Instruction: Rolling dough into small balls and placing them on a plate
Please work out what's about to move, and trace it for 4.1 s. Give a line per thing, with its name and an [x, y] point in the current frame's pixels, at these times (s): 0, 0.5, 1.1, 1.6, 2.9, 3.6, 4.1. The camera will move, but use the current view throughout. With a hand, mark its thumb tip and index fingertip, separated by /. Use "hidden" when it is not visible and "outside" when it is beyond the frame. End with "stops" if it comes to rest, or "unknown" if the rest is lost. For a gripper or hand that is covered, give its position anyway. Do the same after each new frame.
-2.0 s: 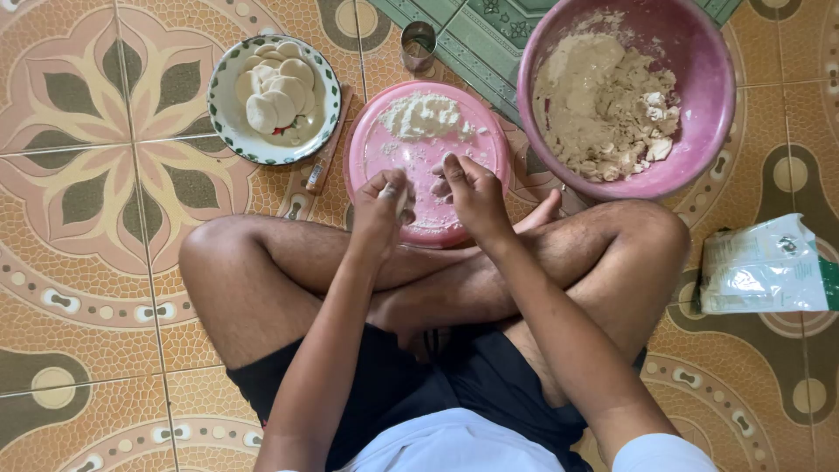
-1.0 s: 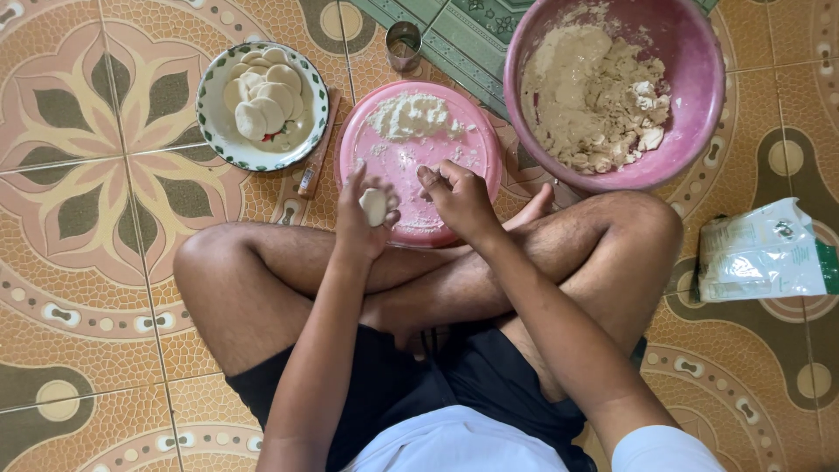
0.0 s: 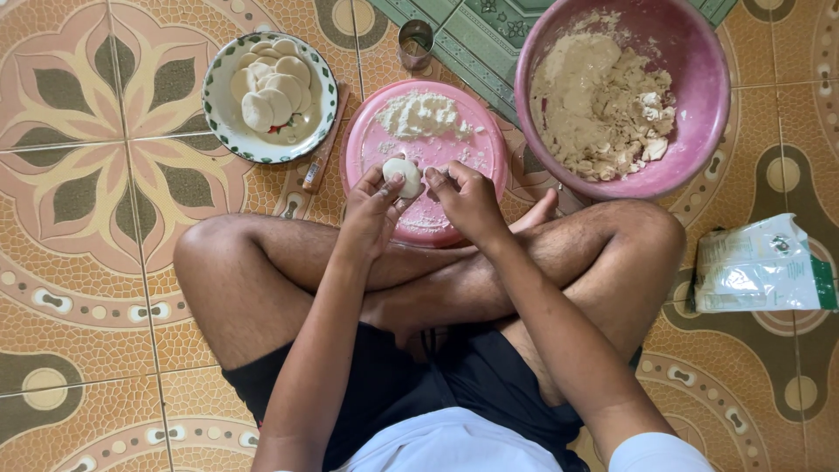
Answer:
small white dough piece: [401, 177] [399, 177] [399, 176] [399, 176] [403, 172] [411, 180] [390, 201]
left hand: [398, 177]/[396, 159] [373, 167]/[393, 160] [373, 167]/[393, 159] [373, 168]/[392, 159] [394, 172]/[394, 151] [389, 167]/[403, 162] [375, 160]/[387, 204]
right hand: [429, 172]/[429, 191] [429, 172]/[431, 191] [429, 173]/[431, 190] [428, 176]/[430, 192] [424, 184]/[430, 189] [408, 211]/[420, 188] [447, 158]/[429, 176]

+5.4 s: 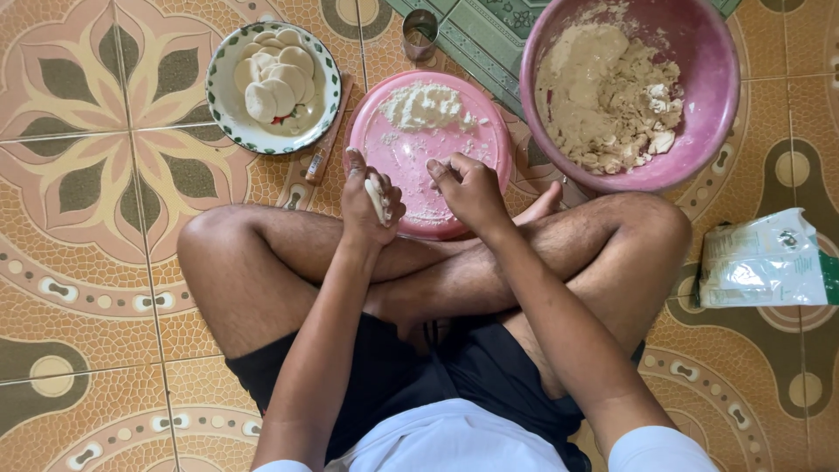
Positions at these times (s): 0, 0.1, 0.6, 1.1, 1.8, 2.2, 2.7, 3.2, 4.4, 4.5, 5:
small white dough piece: [378, 199] [374, 200] [375, 173] [379, 197] [399, 174] [375, 183] [370, 201] [371, 193] [374, 198] [388, 181] [362, 178]
left hand: [342, 155]/[371, 192] [339, 154]/[369, 191] [349, 145]/[391, 150] [356, 148]/[374, 187] [370, 153]/[396, 155] [362, 156]/[382, 142] [337, 148]/[361, 190] [342, 154]/[379, 166] [347, 146]/[391, 167] [353, 157]/[374, 141] [324, 141]/[363, 139]
right hand: [433, 166]/[434, 186] [432, 167]/[434, 187] [429, 171]/[432, 189] [428, 174]/[430, 188] [429, 174]/[430, 189] [428, 179]/[431, 191] [422, 183]/[426, 193] [423, 184]/[427, 194] stops

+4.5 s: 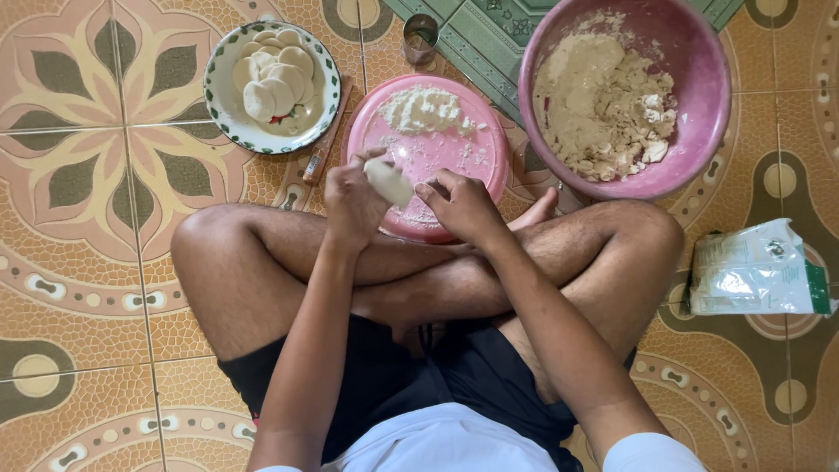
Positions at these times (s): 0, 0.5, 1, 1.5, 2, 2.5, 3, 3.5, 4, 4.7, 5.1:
small white dough piece: [388, 182] [363, 178] [369, 202] [385, 191] [369, 182] [378, 201] [372, 158] [376, 175] [363, 193] [369, 172] [361, 190]
left hand: [355, 158]/[376, 143] [326, 141]/[364, 140] [361, 155]/[370, 182] [373, 166]/[380, 154] [322, 149]/[376, 142] [345, 144]/[367, 186] [343, 146]/[356, 140] [361, 145]/[380, 143] [306, 146]/[354, 184] [346, 137]/[382, 144] [318, 140]/[362, 167]

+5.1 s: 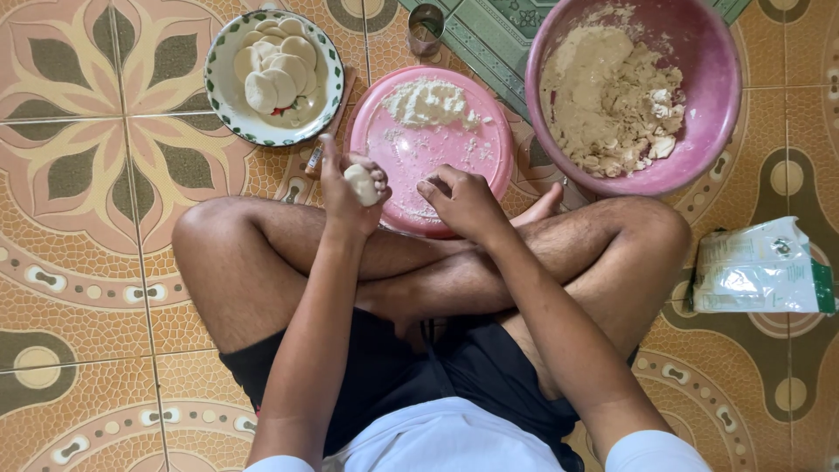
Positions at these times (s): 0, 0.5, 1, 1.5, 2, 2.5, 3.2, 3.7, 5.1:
small white dough piece: [362, 185] [357, 182] [377, 154] [385, 181] [390, 194] [387, 187] [380, 195] [380, 173] [373, 174]
left hand: [318, 134]/[363, 161] [319, 143]/[354, 177] [353, 135]/[384, 135] [366, 137]/[397, 160] [371, 151]/[373, 144] [404, 158]/[400, 148] [360, 134]/[383, 168] [369, 139]/[368, 132] [360, 139]/[380, 132]

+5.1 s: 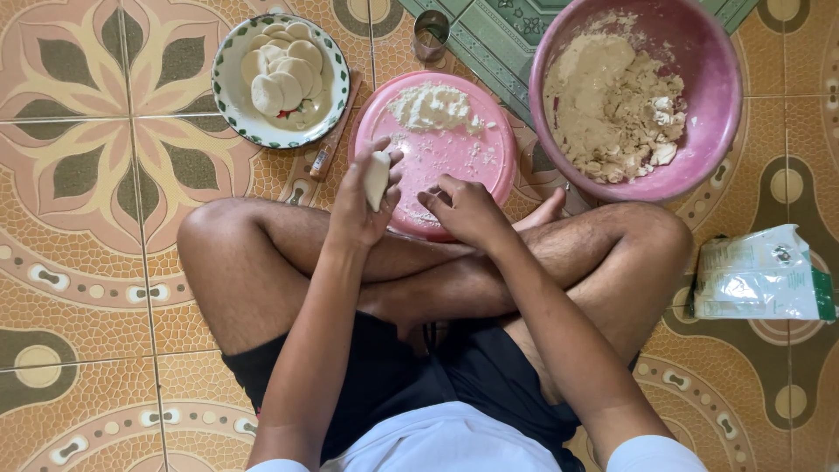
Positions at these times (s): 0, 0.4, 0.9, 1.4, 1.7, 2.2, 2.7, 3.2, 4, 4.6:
small white dough piece: [376, 180] [373, 198] [374, 195] [381, 175] [382, 193] [377, 203] [387, 156] [388, 176] [374, 196] [390, 168]
left hand: [364, 145]/[384, 138] [340, 142]/[376, 177] [355, 145]/[382, 170] [374, 148]/[395, 139] [362, 146]/[387, 167] [363, 148]/[362, 188] [375, 156]/[380, 133] [358, 141]/[387, 148] [340, 149]/[368, 182] [365, 148]/[385, 134]

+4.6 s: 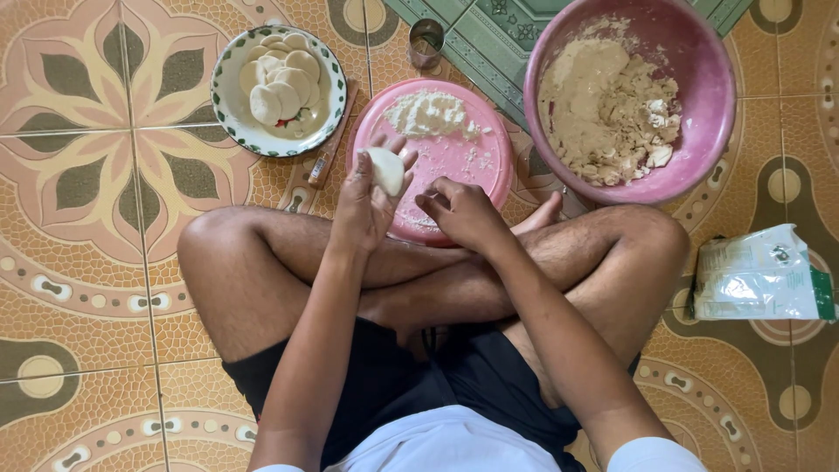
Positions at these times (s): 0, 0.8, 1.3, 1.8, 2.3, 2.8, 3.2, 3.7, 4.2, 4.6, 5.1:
small white dough piece: [385, 170] [369, 193] [380, 179] [369, 189] [364, 198] [387, 179] [365, 183] [368, 197] [388, 183] [368, 167] [378, 198]
left hand: [361, 151]/[380, 137] [335, 144]/[365, 181] [374, 166]/[375, 153] [375, 157]/[367, 160] [330, 151]/[361, 187] [370, 163]/[386, 145] [322, 143]/[378, 151] [353, 147]/[364, 191] [357, 151]/[388, 157] [347, 145]/[387, 142] [344, 149]/[373, 192]

